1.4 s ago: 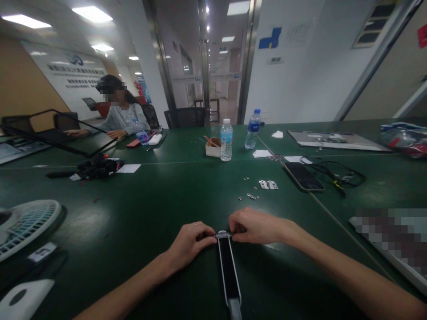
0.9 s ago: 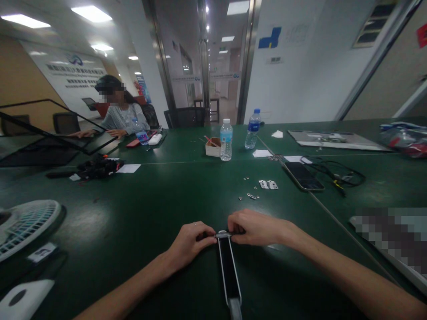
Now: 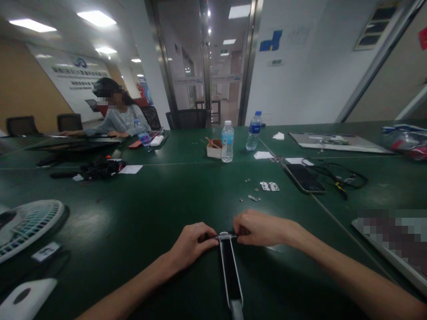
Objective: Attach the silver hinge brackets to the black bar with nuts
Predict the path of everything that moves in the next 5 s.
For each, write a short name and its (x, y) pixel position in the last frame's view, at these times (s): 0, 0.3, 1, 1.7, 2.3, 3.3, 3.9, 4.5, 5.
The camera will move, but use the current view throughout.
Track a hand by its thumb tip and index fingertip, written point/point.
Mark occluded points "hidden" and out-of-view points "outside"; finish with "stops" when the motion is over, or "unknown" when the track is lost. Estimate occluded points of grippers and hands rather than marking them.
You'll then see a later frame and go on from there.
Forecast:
black bar with silver edges: (231, 273) (230, 271) (231, 269) (231, 270) (231, 271) (231, 270) (230, 270) (231, 270) (228, 259)
right hand: (241, 241)/(241, 239) (239, 240)/(241, 241) (248, 220)/(246, 218) (261, 201)/(262, 204) (241, 218)/(239, 218) (217, 235)/(217, 233) (220, 232)/(221, 231) (242, 237)/(241, 237) (241, 236)/(239, 236)

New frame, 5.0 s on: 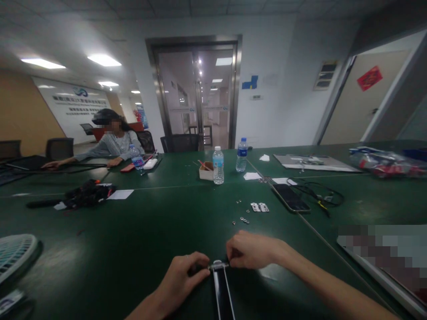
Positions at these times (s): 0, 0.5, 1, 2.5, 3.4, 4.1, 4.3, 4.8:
black bar with silver edges: (223, 295) (223, 294) (226, 306) (223, 303) (225, 303) stops
right hand: (235, 265)/(233, 266) (242, 219)/(242, 218) (239, 220)/(238, 223) (213, 268)/(209, 267) (237, 266)/(235, 270) (237, 267)/(234, 271) (236, 267)/(233, 268) (233, 266)/(231, 267)

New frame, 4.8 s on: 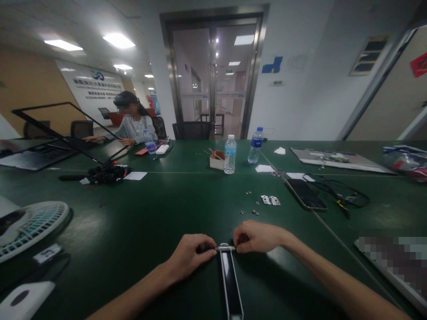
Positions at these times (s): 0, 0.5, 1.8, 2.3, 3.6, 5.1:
black bar with silver edges: (231, 283) (230, 281) (227, 269) (229, 280) (230, 287) (227, 271)
tiny metal washer: (247, 193) (247, 193) (247, 194) (246, 208) hidden hidden
right hand: (239, 250)/(237, 250) (238, 251)/(235, 250) (248, 195)/(247, 196) (248, 210)/(248, 211) (217, 247)/(215, 246) (252, 194)/(250, 191)

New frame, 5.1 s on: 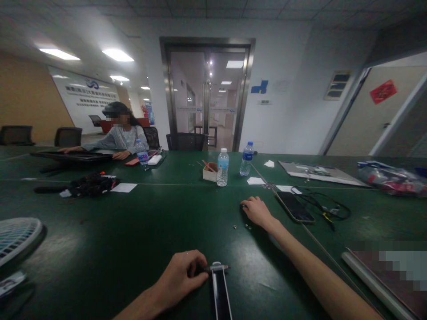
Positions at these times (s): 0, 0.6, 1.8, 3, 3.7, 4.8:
black bar with silver edges: (221, 296) (222, 306) (223, 311) (223, 311) (219, 308) (218, 307)
tiny metal washer: (242, 205) (242, 219) hidden hidden hidden hidden
left hand: (205, 277)/(207, 272) (206, 279)/(207, 268) (202, 262)/(203, 260) (205, 276)/(208, 273) (205, 272)/(207, 269) (204, 266)/(204, 258)
right hand: (246, 208)/(243, 205) (245, 216)/(248, 220) (206, 259)/(205, 257) (232, 271)/(232, 275) (229, 270)/(229, 271) (261, 208)/(261, 210)

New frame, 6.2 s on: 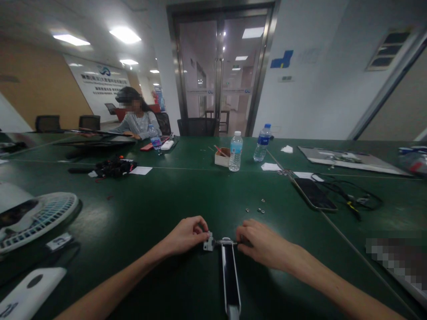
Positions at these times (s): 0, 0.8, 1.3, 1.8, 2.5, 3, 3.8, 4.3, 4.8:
silver hinge bracket: (208, 242) (208, 242) (210, 243) (212, 245) hidden hidden (218, 245) stops
small silver nut: (263, 200) (263, 200) (263, 200) (263, 200) (262, 201) (261, 205) (247, 225) (242, 239) (242, 239)
left hand: (209, 235)/(208, 233) (213, 244)/(213, 242) (212, 246)/(214, 245) (212, 246)/(213, 246) (214, 246)/(215, 247) (215, 247)/(217, 248) (217, 246)/(220, 245) stops
right hand: (242, 246)/(241, 247) (256, 253)/(247, 240) (247, 253)/(242, 240) (242, 251)/(238, 238) (268, 203)/(263, 201) (265, 205)/(264, 205) (250, 225)/(248, 229) (249, 239)/(244, 243) (247, 246)/(242, 243)

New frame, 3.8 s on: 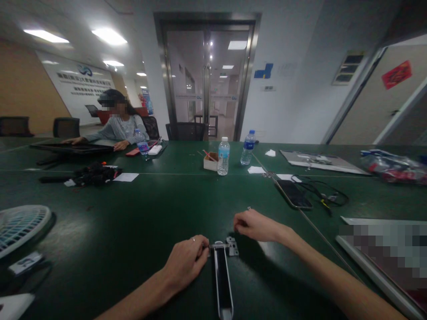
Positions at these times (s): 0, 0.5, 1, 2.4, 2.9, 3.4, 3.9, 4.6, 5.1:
silver hinge bracket: (207, 250) (207, 249) (207, 251) (207, 251) (207, 252) (204, 247) (206, 244) stops
small silver nut: (235, 228) (230, 242) (229, 241) hidden (224, 236) hidden hidden hidden hidden
small silver nut: (235, 212) (235, 212) (235, 212) (235, 212) (235, 212) (235, 212) (235, 212) (249, 208) hidden
left hand: (207, 250)/(209, 249) (206, 250)/(208, 249) (206, 251)/(209, 248) (205, 251)/(208, 250) (205, 249)/(208, 250) (204, 246)/(206, 247) (204, 248)/(209, 242) (205, 249)/(209, 240) (209, 255)/(211, 247)
right hand: (237, 227)/(236, 231) (236, 240)/(232, 245) (235, 248)/(230, 245) (234, 246)/(229, 248) (231, 239)/(227, 238) (229, 240)/(225, 239) (232, 244)/(227, 239) (251, 207)/(250, 210) (232, 243)/(225, 243)

